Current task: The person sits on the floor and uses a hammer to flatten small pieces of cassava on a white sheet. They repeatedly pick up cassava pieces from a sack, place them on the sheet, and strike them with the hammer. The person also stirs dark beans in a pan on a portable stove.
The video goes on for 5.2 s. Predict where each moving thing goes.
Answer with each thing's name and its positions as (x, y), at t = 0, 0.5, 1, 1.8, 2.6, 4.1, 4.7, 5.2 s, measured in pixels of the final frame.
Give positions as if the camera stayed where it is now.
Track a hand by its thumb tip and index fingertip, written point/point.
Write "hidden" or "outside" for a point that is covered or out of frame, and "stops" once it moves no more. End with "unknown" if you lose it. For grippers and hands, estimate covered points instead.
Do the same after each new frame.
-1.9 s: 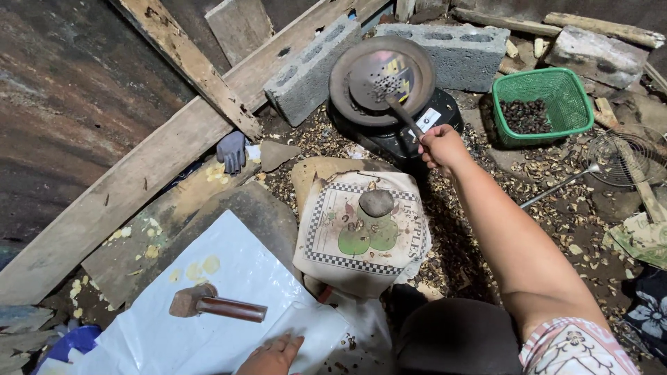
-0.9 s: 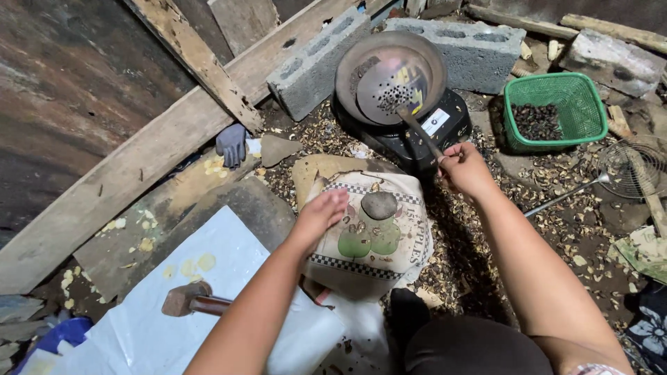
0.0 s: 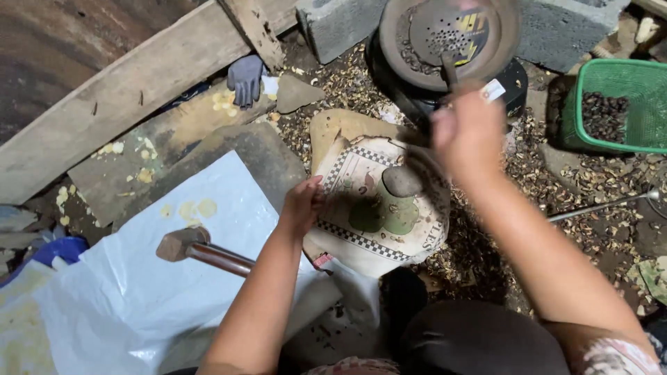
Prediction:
round grey stone: (402, 181) (402, 181) (399, 199) (384, 200) (370, 200) (357, 189) (406, 175) (407, 177)
small handful of roasted nuts: hidden hidden hidden (365, 201) hidden hidden (363, 206) (348, 200)
left hand: (314, 181)/(323, 177) (364, 202)/(365, 197) (375, 211)/(374, 203) (366, 206)/(361, 199) (357, 206)/(354, 199) (359, 222)/(338, 193) (358, 221)/(342, 195) (344, 205)/(339, 202)
right hand: (428, 115)/(446, 108) (398, 211)/(404, 202) (397, 212)/(401, 188) (382, 210)/(388, 190) (371, 214)/(371, 193) (356, 202)/(356, 181) (387, 206)/(384, 196) (355, 211)/(361, 209)

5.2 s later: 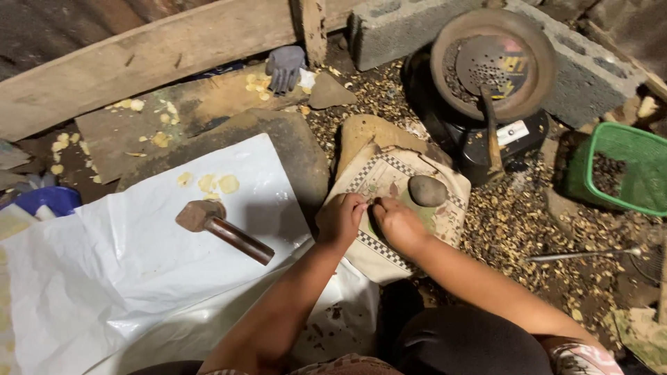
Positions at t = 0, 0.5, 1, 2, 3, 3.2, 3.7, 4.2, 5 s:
square-headed metal hammer: (220, 227) (220, 227) (218, 226) (202, 180) (196, 187) (201, 195) (189, 184) (187, 194) (176, 187)
small handful of roasted nuts: (370, 203) (345, 204) hidden hidden (148, 232) (145, 231) (152, 205) hidden hidden
left hand: (365, 207)/(361, 204) (347, 191)/(354, 187) (128, 230)/(134, 222) (177, 207)/(172, 202) (150, 234)/(143, 227) (146, 233)/(142, 228) (152, 212)/(146, 211) (147, 237)/(137, 231) (133, 229)/(132, 223)
right hand: (376, 215)/(382, 214) (377, 207)/(377, 197) (209, 244)/(222, 226) (167, 203)/(178, 196) (167, 202)/(193, 193) (173, 209)/(197, 200) (161, 197)/(186, 193) (162, 212)/(185, 201) (148, 200)/(173, 189)

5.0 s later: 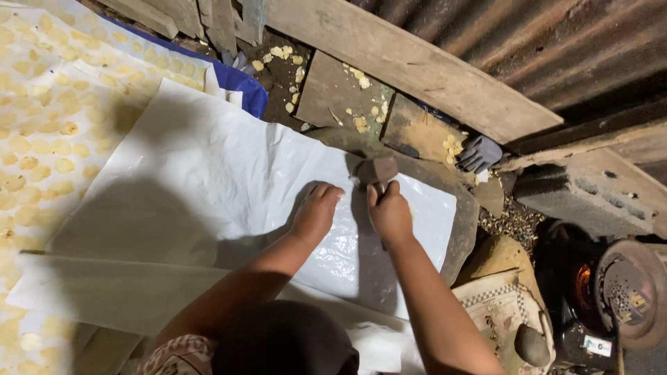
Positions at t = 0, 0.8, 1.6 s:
square-headed metal hammer: (379, 183) (377, 164) (367, 163)
right hand: (371, 184)/(389, 189) (364, 173)/(381, 176) (358, 166)/(373, 171)

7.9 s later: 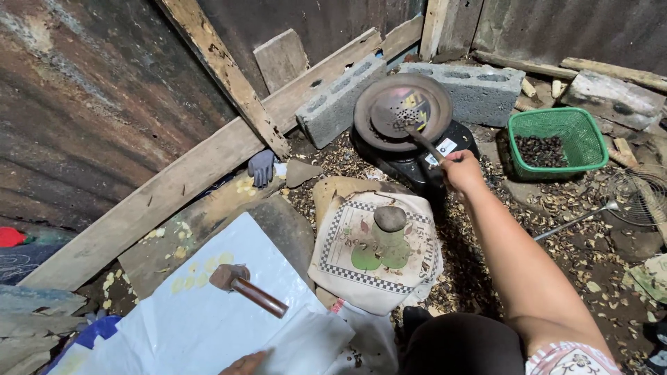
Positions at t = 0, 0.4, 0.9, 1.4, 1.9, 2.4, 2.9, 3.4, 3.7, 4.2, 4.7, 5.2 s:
perforated metal skimmer with wooden handle: (406, 127) (408, 128) (406, 129) (410, 141) (406, 145) (383, 163) (412, 130) (417, 133) stops
round grey stone: (390, 218) (390, 218) (390, 218) (390, 218) (390, 218) (390, 218) (390, 218) (399, 230) (376, 232) (383, 238) (365, 236) (366, 232)
right hand: (444, 163)/(448, 160) (453, 164)/(456, 162) (451, 171)/(454, 168) (460, 176)/(465, 172) (463, 187)/(465, 176) (453, 190)/(454, 180) (399, 185)/(401, 176) (400, 236)/(399, 219) (377, 242)/(376, 225) (383, 250)/(383, 233) (368, 241)/(364, 226) (368, 243)/(366, 229)

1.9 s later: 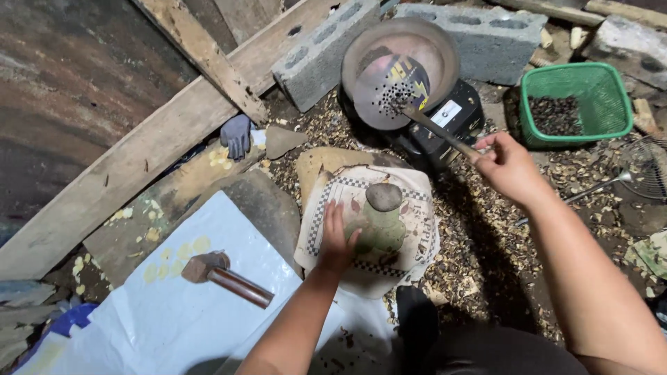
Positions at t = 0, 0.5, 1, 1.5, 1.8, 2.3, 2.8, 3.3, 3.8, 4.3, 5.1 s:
perforated metal skimmer with wooden handle: (404, 107) (377, 129) (412, 89) (418, 92) stops
round grey stone: (384, 196) (384, 196) (384, 196) (396, 211) (371, 215) (378, 220) (359, 220) (360, 214) (352, 217) (362, 216) (354, 222)
small handful of roasted nuts: (399, 101) hidden hidden hidden hidden hidden hidden hidden hidden (345, 227) hidden
left hand: (362, 228)/(344, 205) (365, 229)/(354, 211) (355, 223)/(354, 226) (370, 235)/(356, 217) (350, 238)/(346, 227) (357, 229)/(352, 225) (347, 236)/(343, 227) (348, 225)/(346, 222) (342, 230)/(344, 223) (349, 230)/(342, 224) (342, 230)/(338, 227)
right hand: (475, 164)/(477, 150) (465, 171)/(467, 158) (398, 161)/(400, 150) (397, 219)/(396, 198) (371, 227)/(369, 207) (378, 234)/(377, 214) (361, 226)/(356, 208) (361, 228)/(358, 211) (354, 228)/(349, 207) (360, 225)/(359, 205) (350, 231)/(346, 212)

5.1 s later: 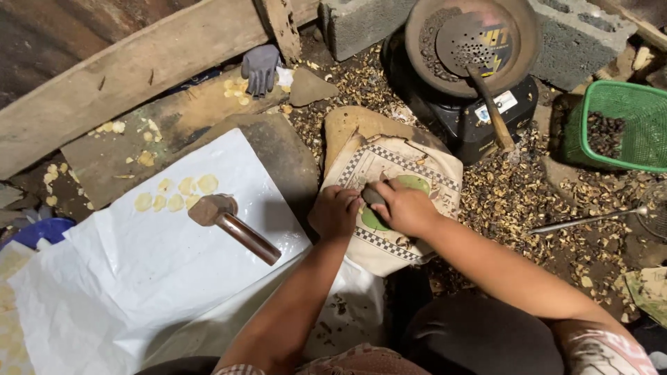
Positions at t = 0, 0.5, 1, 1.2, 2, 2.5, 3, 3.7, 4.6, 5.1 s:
round grey stone: (375, 195) (367, 187) (386, 180) (398, 186) stops
square-headed metal hammer: (229, 224) (229, 224) (229, 224) (229, 224) (229, 224) (229, 224) (229, 224) hidden (237, 230) (215, 213)
small handful of roasted nuts: hidden hidden (363, 204) (363, 204) (363, 204) (363, 204) (332, 208) (281, 215) hidden hidden
left hand: (358, 200)/(354, 196) (355, 204)/(350, 194) (350, 214)/(350, 200) (358, 256)/(357, 257) (335, 280)/(333, 269) (348, 294)/(347, 297) (340, 225)/(344, 236) (281, 199)/(294, 195) (190, 220)/(189, 216) (164, 229)/(161, 223)
right hand: (374, 204)/(373, 183) (367, 196)/(367, 177) (386, 203)/(377, 177) (408, 218)/(394, 187) (430, 225)/(430, 215) (390, 209)/(389, 204) (357, 203)/(360, 199) (353, 184)/(349, 172) (222, 239)/(244, 231) (201, 226)/(225, 214)

